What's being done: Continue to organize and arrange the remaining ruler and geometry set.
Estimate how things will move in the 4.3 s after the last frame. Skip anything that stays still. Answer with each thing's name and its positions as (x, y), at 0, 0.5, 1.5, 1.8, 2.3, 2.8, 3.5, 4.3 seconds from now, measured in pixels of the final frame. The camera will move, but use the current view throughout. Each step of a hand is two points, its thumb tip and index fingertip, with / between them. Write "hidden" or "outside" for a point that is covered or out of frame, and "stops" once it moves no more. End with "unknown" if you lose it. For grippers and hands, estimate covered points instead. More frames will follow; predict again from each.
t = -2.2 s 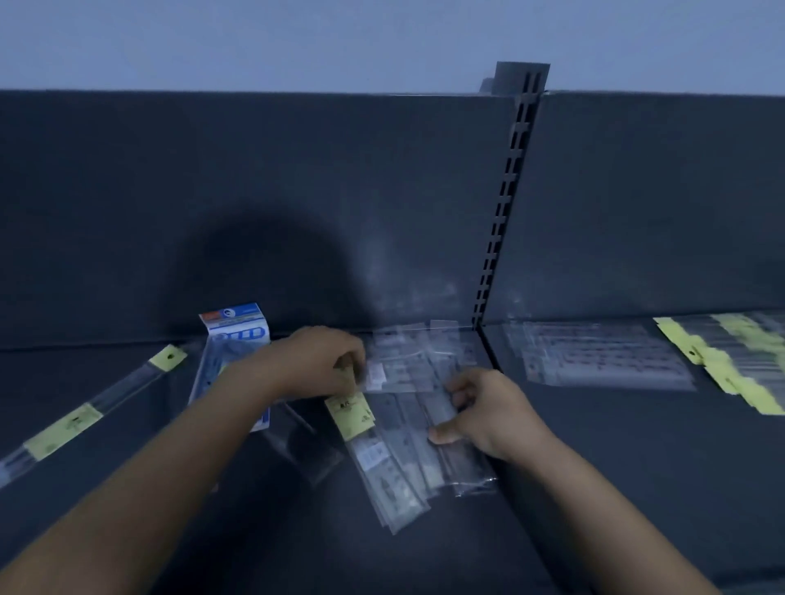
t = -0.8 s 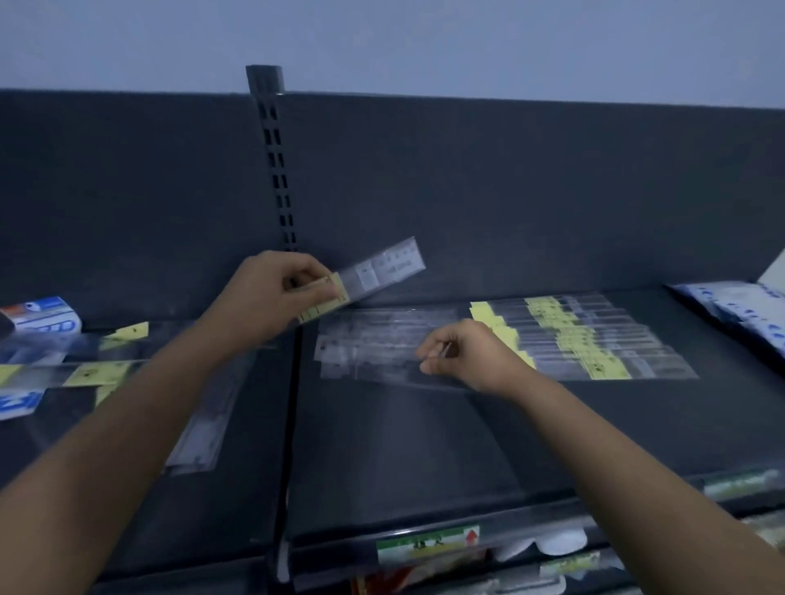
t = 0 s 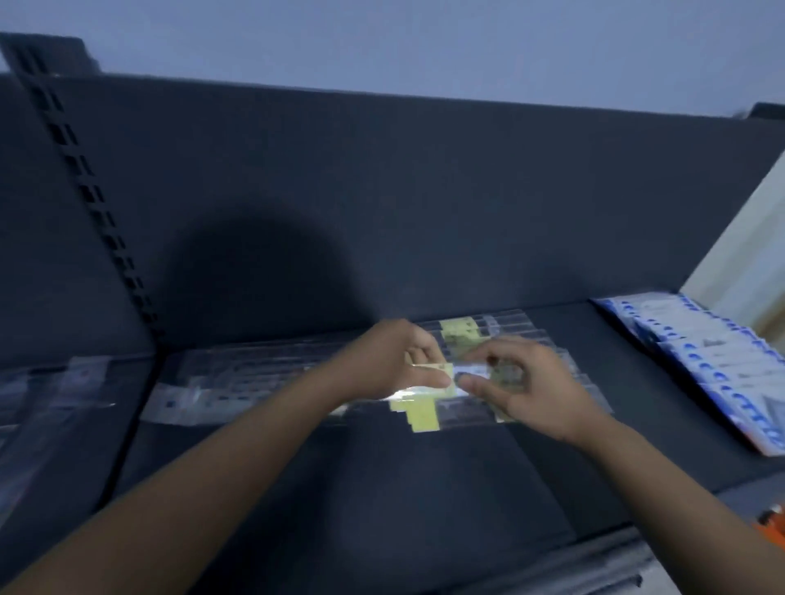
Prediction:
clear ruler with yellow label: (423, 380) (528, 416) hidden hidden hidden hidden hidden hidden
clear ruler with yellow label: outside outside outside outside outside outside (85, 348) (346, 400)
ruler in clear sleeve: outside outside outside outside (20, 480) outside (251, 471) hidden
left hand: (453, 385)/(442, 378) (534, 417)/(503, 382) outside outside outside outside (108, 339)/(111, 350) (369, 396)/(367, 398)
right hand: (458, 378)/(458, 361) (556, 408)/(550, 400) outside outside outside/(36, 465) outside (264, 468)/(244, 467) (430, 397)/(457, 320)

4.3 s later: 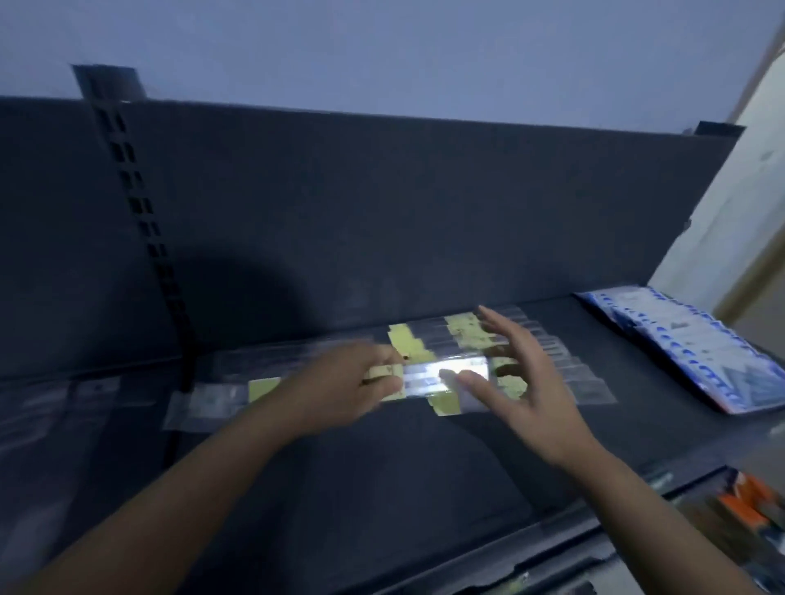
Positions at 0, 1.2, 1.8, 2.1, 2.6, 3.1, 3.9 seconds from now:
ruler in clear sleeve: hidden (53, 487) (53, 487) (53, 487) (52, 495) (9, 538) (113, 484)
left hand: (403, 378)/(400, 380) (419, 435)/(377, 382) outside outside outside outside outside
right hand: (462, 370)/(479, 305) (466, 406)/(447, 377) outside (0, 493)/(32, 481) (35, 517)/(90, 475) (15, 490)/(39, 507) (117, 455)/(112, 464)

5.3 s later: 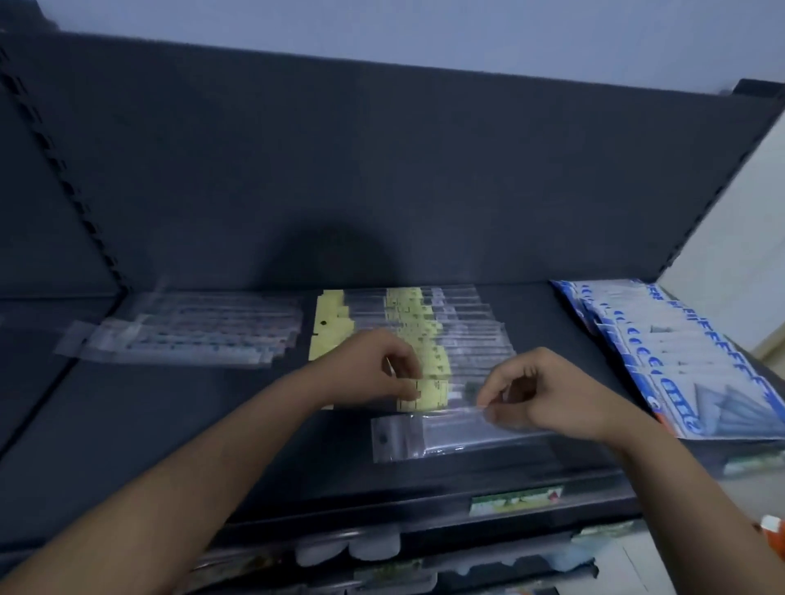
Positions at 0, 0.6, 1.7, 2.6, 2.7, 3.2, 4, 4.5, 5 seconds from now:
clear ruler with yellow label: outside outside outside outside outside outside (315, 364) (427, 407) hidden
ruler in clear sleeve: (464, 432) (418, 403) (172, 351) hidden hidden hidden hidden hidden hidden
ruler in clear sleeve: outside outside outside outside outside outside (369, 466) (444, 448) (433, 405)
left hand: (421, 397)/(419, 384) (401, 388)/(394, 379) (154, 349)/(165, 335) outside outside outside (305, 366)/(309, 351) (429, 419)/(419, 396) (379, 403)/(378, 395)
right hand: (478, 418)/(477, 414) (428, 382)/(426, 380) (227, 350)/(221, 348) outside outside outside (362, 474)/(337, 458) (450, 466)/(444, 434) (399, 407)/(398, 386)

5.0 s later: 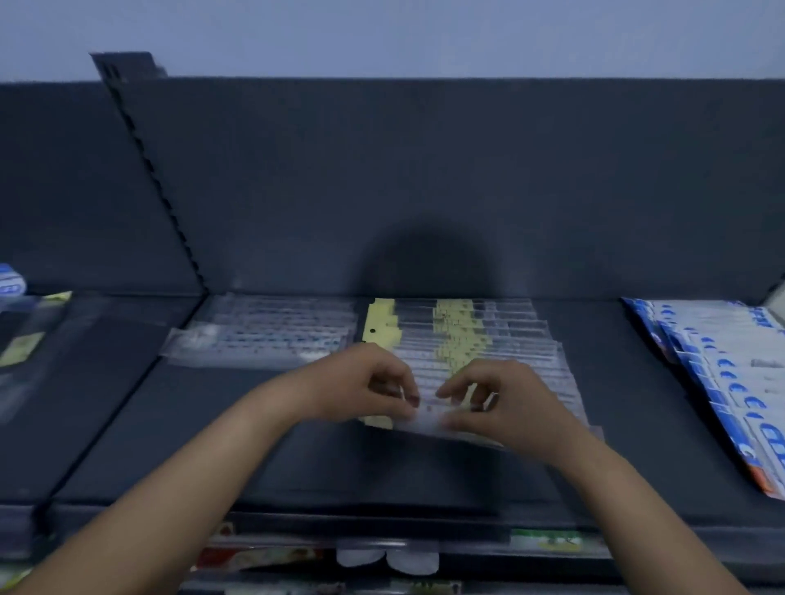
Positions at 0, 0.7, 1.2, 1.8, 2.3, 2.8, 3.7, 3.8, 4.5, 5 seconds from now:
clear ruler with yellow label: (21, 348) (21, 348) (21, 348) (19, 358) outside (53, 266) (481, 425) (485, 427) (497, 429) (497, 429)
ruler in clear sleeve: (472, 423) (252, 363) hidden hidden hidden hidden hidden hidden hidden hidden
ruler in clear sleeve: (35, 369) (35, 369) (42, 369) (49, 370) (47, 382) (39, 389) (437, 522) (438, 507) (319, 402) (252, 371)
left hand: (416, 415)/(416, 407) (236, 366)/(243, 330) (97, 333)/(115, 309) (5, 355)/(40, 334) outside (37, 284)/(40, 279) (462, 438)/(453, 414) (464, 437)/(456, 409) (290, 404)/(292, 395) (218, 375)/(220, 357)
right hand: (436, 422)/(436, 400) (283, 361)/(289, 358) (120, 345)/(141, 322) (44, 359)/(77, 355) (58, 376)/(60, 359) (69, 403)/(47, 393) (462, 532)/(454, 519) (468, 524)/(460, 509) (341, 402)/(337, 394) (294, 372)/(286, 364)

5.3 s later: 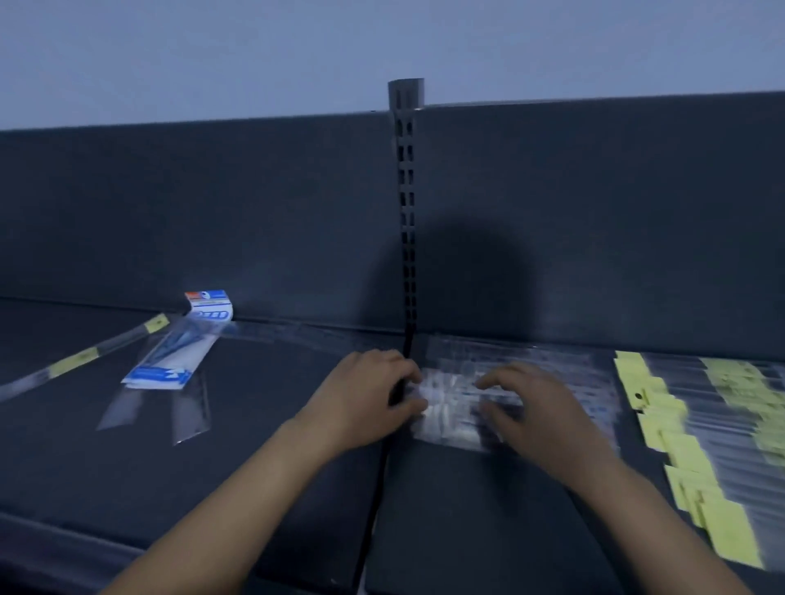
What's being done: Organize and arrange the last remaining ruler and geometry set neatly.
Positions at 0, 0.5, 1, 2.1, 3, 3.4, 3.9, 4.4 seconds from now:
ruler in clear sleeve: (313, 340) (313, 340) (300, 346) (259, 414) outside (641, 562) (497, 449) hidden
blue and white geometry set pack: (182, 345) (182, 345) (187, 346) (148, 351) (318, 494) (459, 469) (428, 355) (663, 389)
left hand: (430, 397)/(424, 377) (225, 343)/(237, 338) (203, 321)/(226, 314) (135, 356)/(162, 345) (315, 459)/(345, 424) (441, 450)/(442, 452) (410, 346)/(412, 347) (652, 373)/(645, 366)
right hand: (483, 404)/(474, 389) (276, 350)/(303, 318) (288, 360)/(308, 358) (267, 401)/(264, 387) (329, 488)/(324, 489) (603, 516)/(594, 491) (519, 449)/(507, 437) (712, 415)/(768, 328)

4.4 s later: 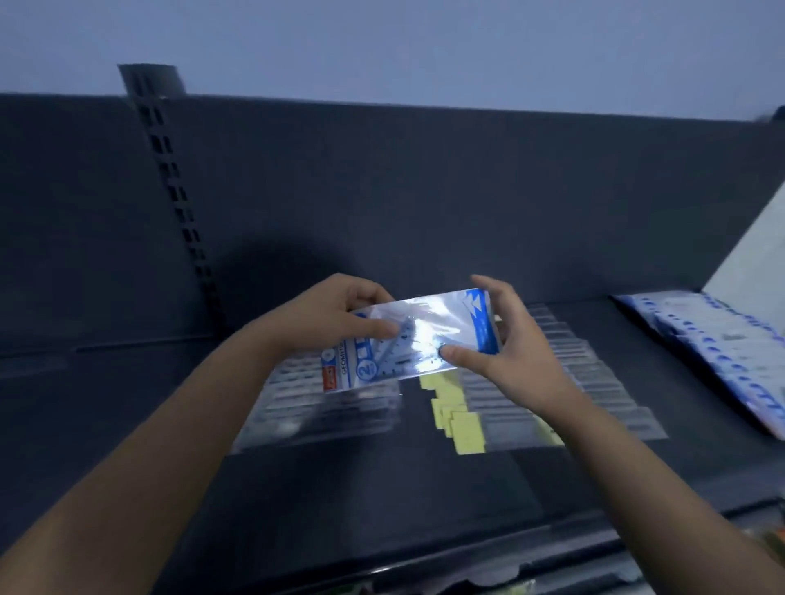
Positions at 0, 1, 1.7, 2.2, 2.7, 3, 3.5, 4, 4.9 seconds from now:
blue and white geometry set pack: (411, 339) outside (775, 395) (775, 395) hidden hidden hidden hidden hidden
left hand: (400, 328)/(399, 324) outside outside/(769, 360) (743, 536)/(636, 474) outside outside outside outside outside
right hand: (440, 351)/(466, 280) outside outside (749, 490)/(712, 424) outside/(272, 554) outside outside outside outside

